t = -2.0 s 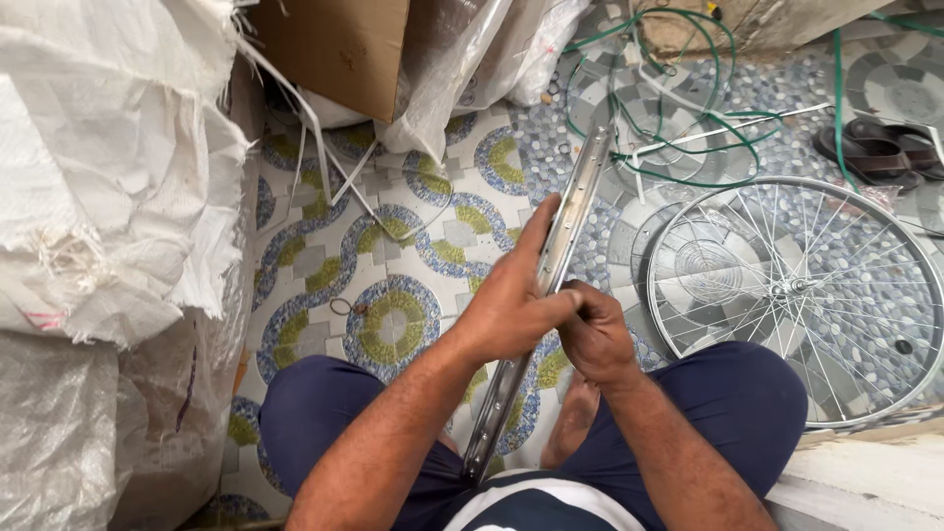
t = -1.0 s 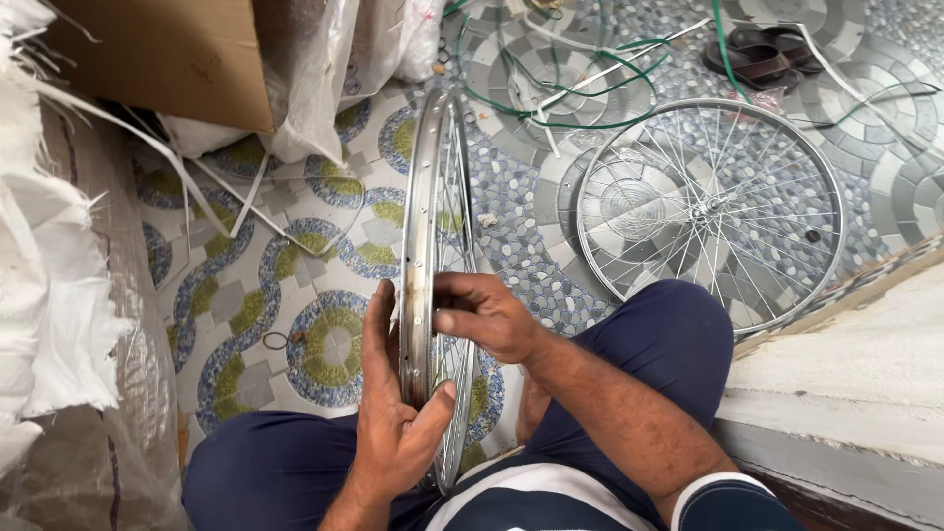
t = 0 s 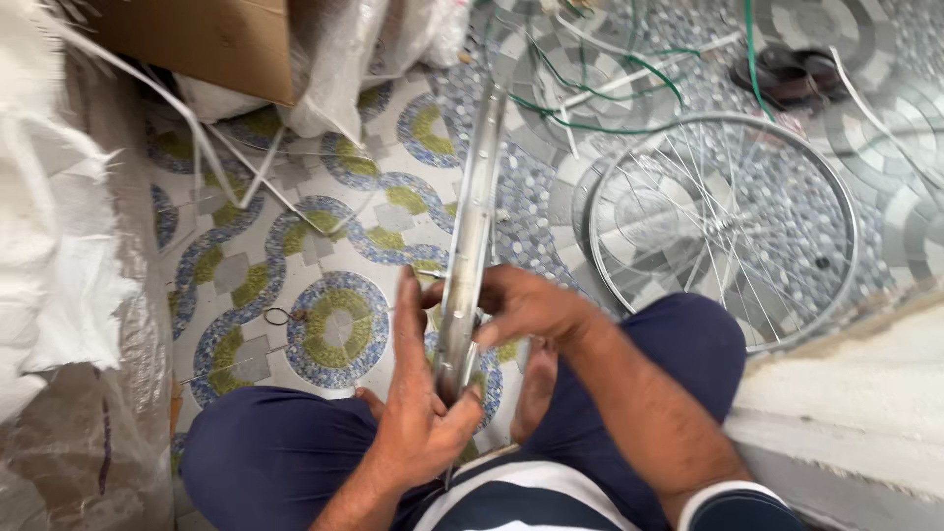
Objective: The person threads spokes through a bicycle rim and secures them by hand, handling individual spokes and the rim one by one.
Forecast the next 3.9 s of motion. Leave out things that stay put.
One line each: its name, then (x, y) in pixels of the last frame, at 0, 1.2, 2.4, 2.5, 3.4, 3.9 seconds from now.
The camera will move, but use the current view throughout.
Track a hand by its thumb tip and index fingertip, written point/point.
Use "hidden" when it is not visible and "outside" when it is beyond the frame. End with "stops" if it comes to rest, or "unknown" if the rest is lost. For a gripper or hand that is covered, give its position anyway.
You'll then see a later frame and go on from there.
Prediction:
silver spoked bicycle wheel: (466, 280) (490, 290) stops
small metal spoke wrench: hidden hidden hidden (516, 325) (510, 311) (506, 303)
left hand: (469, 391)/(403, 281) (483, 403)/(430, 296) (485, 393)/(444, 290) (493, 396)/(440, 294) (501, 397)/(437, 296) (483, 398)/(426, 294)
right hand: (470, 342)/(448, 297) (459, 318)/(463, 283) (505, 317)/(480, 292) (482, 329)/(474, 290) (479, 336)/(453, 302) (489, 351)/(453, 307)

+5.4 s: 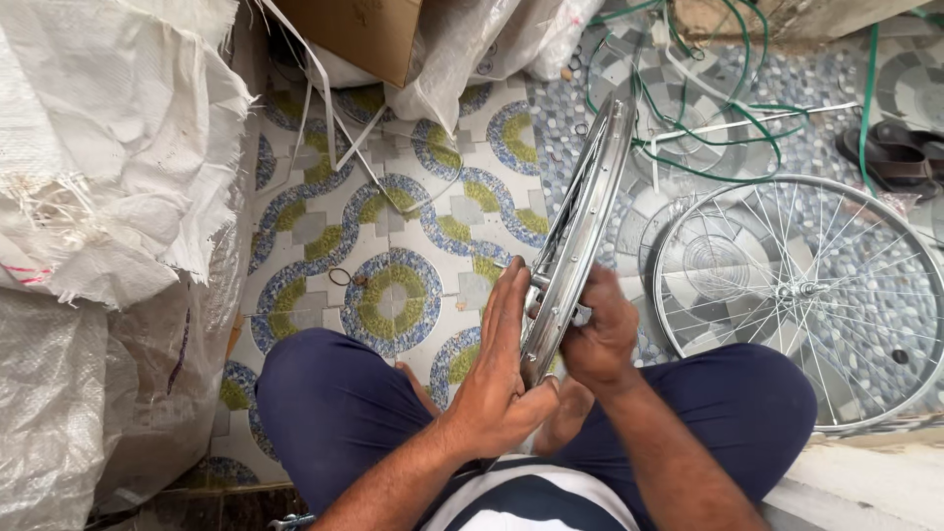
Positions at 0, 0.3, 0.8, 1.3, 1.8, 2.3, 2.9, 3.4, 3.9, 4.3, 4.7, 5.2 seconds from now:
silver spoked bicycle wheel: (566, 268) (562, 275) (564, 273) (558, 277) (558, 276) (564, 278) (562, 284) (561, 278) (557, 290) (570, 285) (560, 286) (574, 288)
small metal spoke wrench: (581, 316) (579, 318) (574, 322) (575, 322) (576, 323) (577, 323) (572, 328) (569, 332) hidden hidden hidden hidden
left hand: (551, 385)/(513, 274) (557, 378)/(510, 275) (546, 388)/(510, 274) (546, 383)/(505, 277) (546, 386)/(509, 276) (548, 385)/(513, 273) (548, 373)/(531, 267) (546, 389)/(520, 282) (536, 395)/(508, 287) (549, 392)/(517, 284) (572, 361)/(524, 249) (573, 374)/(548, 271)
right hand: (537, 310)/(575, 293) (570, 309)/(546, 280) (529, 304)/(567, 306) (547, 344)/(536, 290) (558, 313)/(553, 286) (530, 300)/(570, 304) (570, 313)/(573, 290) (551, 321)/(567, 312) (535, 342)/(537, 305) (527, 312)/(540, 277) (558, 340)/(551, 298) (586, 327)/(593, 304)

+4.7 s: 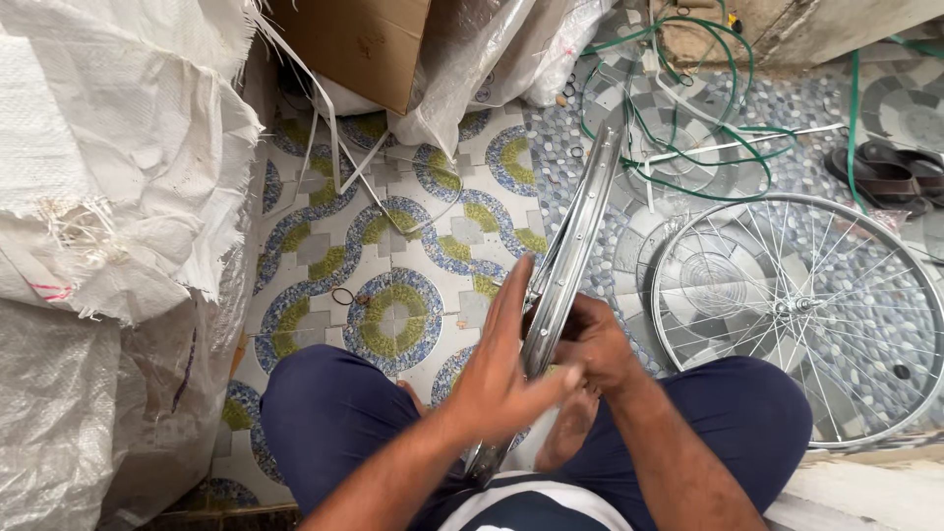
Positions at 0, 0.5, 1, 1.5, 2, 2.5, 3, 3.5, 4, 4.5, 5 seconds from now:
silver spoked bicycle wheel: (553, 295) (565, 297) (566, 292) (564, 296) (568, 289) (567, 280) (564, 277) (573, 284) (570, 286) (558, 287) (561, 284)
left hand: (564, 369)/(515, 260) (565, 381)/(539, 280) (560, 394)/(526, 285) (555, 393)/(519, 283) (541, 397)/(514, 285) (542, 392)/(514, 280) (546, 383)/(512, 272) (563, 390)/(516, 284) (550, 388)/(511, 280) (549, 387)/(505, 281) (560, 391)/(513, 282)
right hand: (554, 349)/(547, 308) (580, 336)/(586, 313) (547, 326)/(552, 307) (574, 348)/(542, 313) (526, 324)/(538, 295) (530, 307)/(551, 297) (573, 327)/(543, 295) (536, 312)/(549, 281) (550, 319)/(567, 296) (563, 345)/(537, 289) (553, 323)/(554, 295)

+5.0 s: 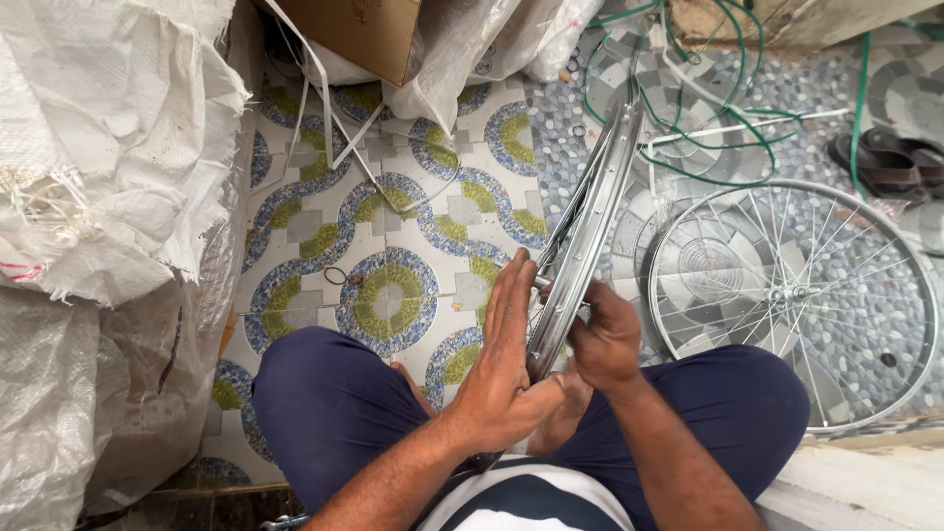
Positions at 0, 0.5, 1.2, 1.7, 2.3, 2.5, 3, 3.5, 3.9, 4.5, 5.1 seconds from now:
silver spoked bicycle wheel: (571, 268) (582, 272) (574, 272) (569, 283) (578, 280) (580, 280) (577, 289) (574, 278) (576, 281) (574, 273) (572, 273)
left hand: (567, 378)/(521, 265) (567, 379)/(522, 267) (562, 379)/(521, 271) (572, 354)/(530, 239) (550, 388)/(544, 285) (550, 391)/(534, 283) (560, 397)/(542, 289) (579, 392)/(545, 287) (576, 384)/(547, 283) stops
right hand: (558, 309)/(559, 280) (542, 305)/(578, 299) (568, 332)/(553, 277) (553, 326)/(565, 312) (568, 323)/(567, 294) (572, 327)/(558, 289) (580, 340)/(559, 303) (555, 330)/(543, 298) (571, 352)/(547, 300) (574, 311)/(556, 295) (556, 322)/(558, 296)

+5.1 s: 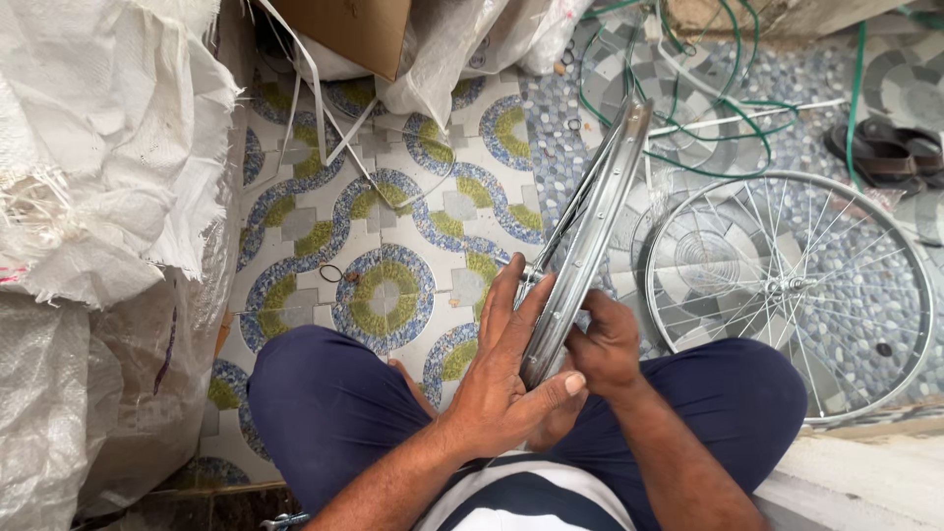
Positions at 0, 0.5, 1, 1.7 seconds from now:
left hand: (579, 382)/(545, 279) (583, 382)/(553, 281) (576, 381)/(542, 280) (556, 365)/(545, 261)
right hand: (554, 318)/(556, 291) (549, 306)/(579, 302) (561, 327)/(549, 292) (583, 306)/(586, 285)

